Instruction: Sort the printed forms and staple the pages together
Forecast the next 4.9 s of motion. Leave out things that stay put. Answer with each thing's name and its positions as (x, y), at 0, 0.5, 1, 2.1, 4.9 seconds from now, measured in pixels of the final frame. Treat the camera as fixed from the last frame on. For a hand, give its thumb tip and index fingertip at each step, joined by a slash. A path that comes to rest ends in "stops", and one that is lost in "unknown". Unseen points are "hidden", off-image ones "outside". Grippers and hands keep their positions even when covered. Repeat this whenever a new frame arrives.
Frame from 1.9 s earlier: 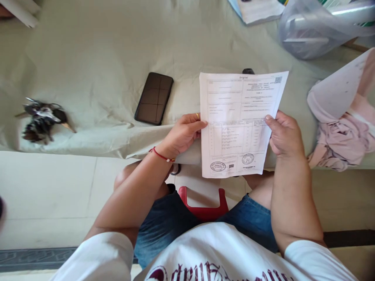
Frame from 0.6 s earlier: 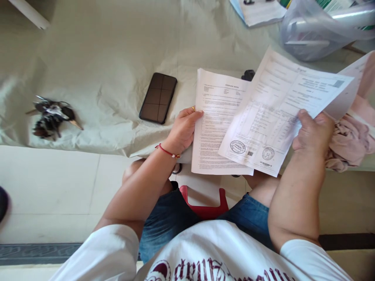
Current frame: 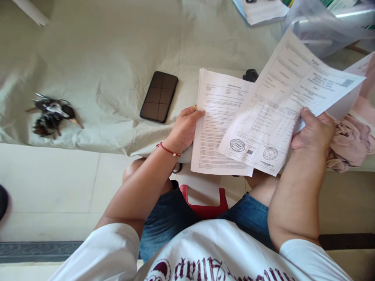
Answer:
stamped printed form: (282, 108) (286, 106) (265, 118) (257, 124) hidden
stack of printed text pages: (223, 121) (224, 120) (216, 117) (209, 118) (224, 118)
left hand: (208, 111)/(208, 113) (209, 109)/(208, 111) (210, 108)/(205, 106) (204, 101)/(205, 106) (202, 95)/(201, 105)
right hand: (298, 110)/(306, 101) (297, 110)/(306, 103) (276, 112)/(285, 104) (264, 114)/(272, 105) unknown

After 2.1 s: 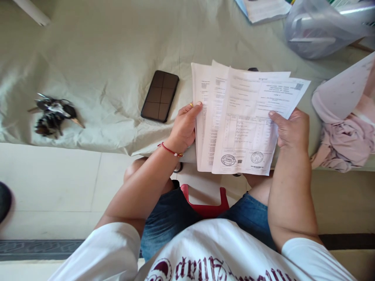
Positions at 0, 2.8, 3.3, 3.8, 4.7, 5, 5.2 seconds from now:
stamped printed form: (258, 123) hidden hidden (294, 109) (261, 126) (258, 126) (256, 128)
stack of printed text pages: (210, 117) (225, 118) (225, 118) (227, 122) (212, 117) (210, 117) (208, 117)
left hand: (205, 100)/(205, 106) (203, 95)/(202, 104) (203, 94)/(202, 103) (205, 107)/(203, 107) (209, 108)/(203, 103) stops

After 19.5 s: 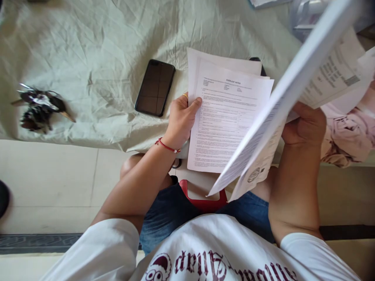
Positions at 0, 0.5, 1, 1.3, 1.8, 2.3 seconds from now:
stamped printed form: hidden (269, 113) (261, 119) (260, 119) (259, 119) (267, 116)
stack of printed text pages: (224, 116) (206, 113) (206, 113) (207, 113) (207, 113) (210, 113)
left hand: (206, 94)/(204, 97) (205, 95)/(202, 100) (201, 90)/(198, 104) (203, 90)/(200, 102) (208, 96)/(201, 102) (208, 95)/(202, 99)

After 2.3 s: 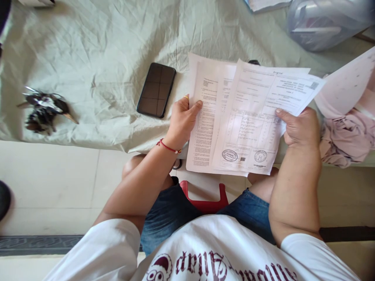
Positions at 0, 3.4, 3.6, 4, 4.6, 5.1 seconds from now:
stamped printed form: (267, 117) (293, 105) (282, 105) (269, 112) (259, 116) (256, 116)
stack of printed text pages: (211, 114) (227, 117) (221, 116) (208, 114) stops
right hand: (269, 110)/(281, 101) (287, 102)/(298, 89) (283, 104)/(294, 90) (275, 107)/(288, 98) (273, 110)/(280, 103) (271, 108)/(279, 102)

